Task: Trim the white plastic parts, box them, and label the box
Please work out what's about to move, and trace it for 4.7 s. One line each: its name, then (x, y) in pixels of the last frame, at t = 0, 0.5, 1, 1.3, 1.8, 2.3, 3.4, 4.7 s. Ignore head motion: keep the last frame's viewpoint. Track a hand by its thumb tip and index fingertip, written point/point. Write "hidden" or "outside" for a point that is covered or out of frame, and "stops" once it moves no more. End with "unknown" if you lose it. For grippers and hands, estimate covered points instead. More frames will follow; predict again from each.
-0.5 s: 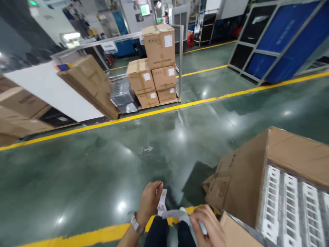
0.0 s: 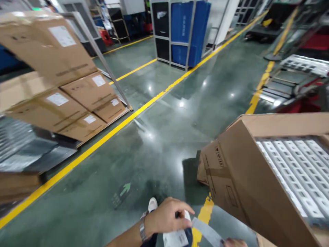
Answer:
white QR code label: (207, 232) (209, 186) (223, 194) (227, 197) (227, 197) (227, 196) (230, 197) (230, 197)
white KG weight label: (176, 236) (189, 180) (207, 182) (211, 186) (213, 187) (214, 187) (212, 187) (221, 195)
left hand: (193, 226)/(196, 214) (197, 177)/(204, 181) (220, 183)/(219, 185) (224, 185)/(223, 186) (226, 185)/(224, 185) (226, 185)/(223, 184) (213, 183)/(217, 181) (220, 185)/(220, 186)

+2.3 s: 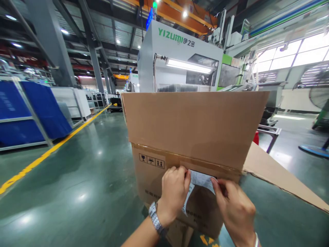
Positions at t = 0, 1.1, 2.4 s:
white KG weight label: (187, 198) (188, 206) (200, 194)
left hand: (187, 171)/(185, 177) (182, 197)/(181, 187) (187, 186)/(188, 188)
right hand: (213, 184)/(217, 185) (198, 219)/(195, 219) (214, 199)/(212, 202)

